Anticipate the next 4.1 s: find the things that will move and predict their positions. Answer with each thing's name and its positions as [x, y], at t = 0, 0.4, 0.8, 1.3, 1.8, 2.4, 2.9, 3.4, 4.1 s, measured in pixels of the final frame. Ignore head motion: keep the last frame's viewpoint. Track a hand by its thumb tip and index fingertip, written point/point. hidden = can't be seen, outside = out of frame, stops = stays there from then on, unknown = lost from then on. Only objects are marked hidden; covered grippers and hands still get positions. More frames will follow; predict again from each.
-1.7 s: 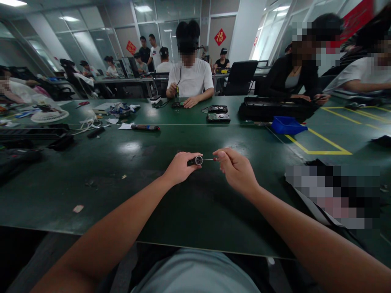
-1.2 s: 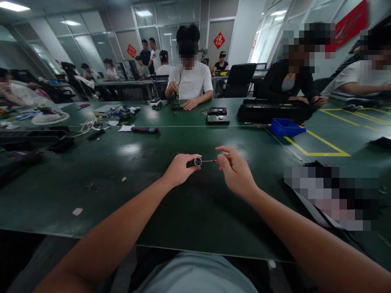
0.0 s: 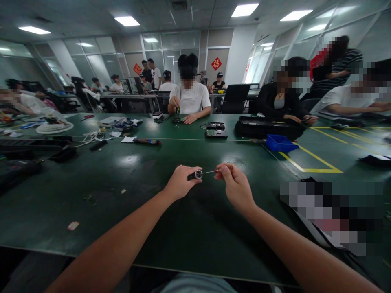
right hand: [222, 165]/[217, 168] [227, 161]/[223, 165] [225, 164]/[221, 166] [216, 170]/[216, 171] [219, 170]/[214, 162] [217, 173]/[212, 167] [217, 170]/[215, 170] [224, 162]/[220, 169] [218, 167]/[215, 171]

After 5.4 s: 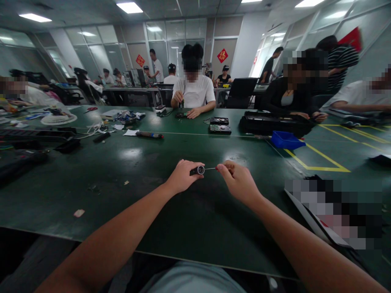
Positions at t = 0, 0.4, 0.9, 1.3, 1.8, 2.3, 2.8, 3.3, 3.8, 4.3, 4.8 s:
right hand: [218, 165]/[218, 174] [221, 165]/[218, 169] [223, 163]/[219, 167] [223, 162]/[219, 164] [229, 156]/[227, 160] [221, 163]/[223, 166] [222, 164]/[218, 166] [222, 163]/[221, 161] [231, 155]/[227, 161] [227, 158]/[223, 162] [222, 166]/[218, 167]

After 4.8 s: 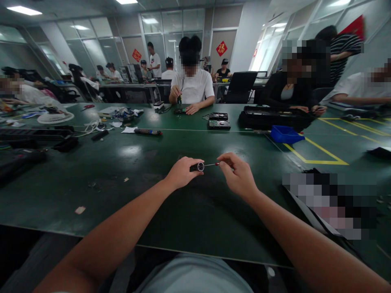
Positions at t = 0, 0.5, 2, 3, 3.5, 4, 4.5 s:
right hand: [220, 160]/[217, 162] [228, 151]/[224, 155] [225, 152]/[222, 157] [221, 161]/[215, 159] [220, 159]/[218, 157] [227, 153]/[224, 156] [219, 160]/[218, 159]

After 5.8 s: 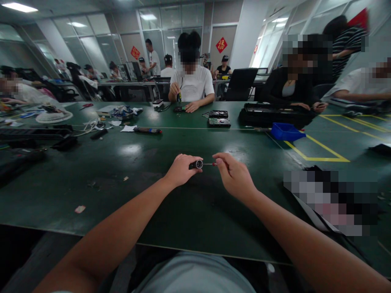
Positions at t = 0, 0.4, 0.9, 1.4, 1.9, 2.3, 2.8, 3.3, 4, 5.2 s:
small red-handled screwdriver: [216, 164] [217, 157] [219, 159] [216, 160] [217, 160] [216, 160] [217, 160] [216, 163] [215, 161] [223, 152]
round silver-rimmed cap: [199, 164] [199, 160] [199, 162] [198, 161] [198, 162] [198, 162] [200, 163] [200, 164] [199, 163] [206, 187]
left hand: [202, 170]/[204, 161] [201, 167]/[204, 156] [201, 169]/[204, 159] [200, 167]/[203, 156] [201, 167]/[203, 157] [201, 167]/[203, 158] [202, 169]/[204, 158] [202, 171]/[205, 161] [201, 169]/[203, 159] [207, 172]/[205, 170]
right hand: [217, 161]/[213, 158] [226, 151]/[221, 154] [223, 153]/[220, 156] [220, 156]/[218, 156] [221, 157]/[218, 157] [218, 158]/[216, 158] [221, 157]/[218, 156] [218, 160]/[215, 162] [220, 158]/[217, 155] [229, 150]/[226, 149]

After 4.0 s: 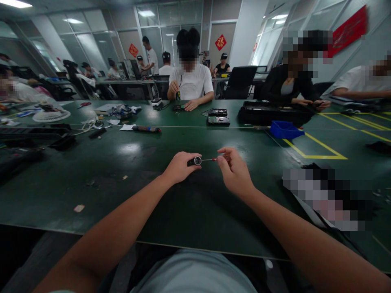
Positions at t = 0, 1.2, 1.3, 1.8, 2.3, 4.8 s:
small red-handled screwdriver: [214, 160] [222, 150] [222, 151] [220, 153] stops
small black cylindrical device: [192, 162] [197, 166] [201, 175] [200, 182] [199, 177] hidden
round silver-rimmed cap: [198, 161] [205, 185] [205, 185] hidden hidden hidden
left hand: [200, 167]/[202, 157] [206, 170]/[204, 168] [208, 180]/[208, 177] [207, 191]/[207, 184] [207, 183]/[205, 178] unknown
right hand: [219, 156]/[216, 153] [228, 148]/[225, 147] [228, 148]/[225, 148] [225, 151]/[222, 150] [224, 151]/[221, 151] [221, 151]/[218, 153]

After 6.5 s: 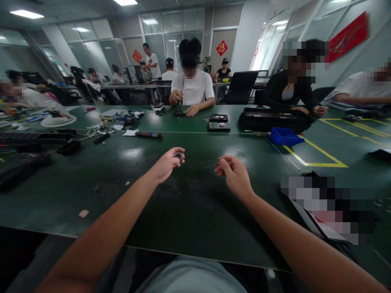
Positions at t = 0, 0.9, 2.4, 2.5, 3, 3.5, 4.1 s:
small black cylindrical device: [177, 156] [194, 160] [194, 165] stops
round silver-rimmed cap: hidden [198, 158] [199, 164] [200, 164] [200, 165] stops
left hand: [179, 164]/[183, 152] [202, 164]/[203, 154] [201, 170]/[203, 158] [201, 170]/[203, 159] [202, 171]/[204, 160] stops

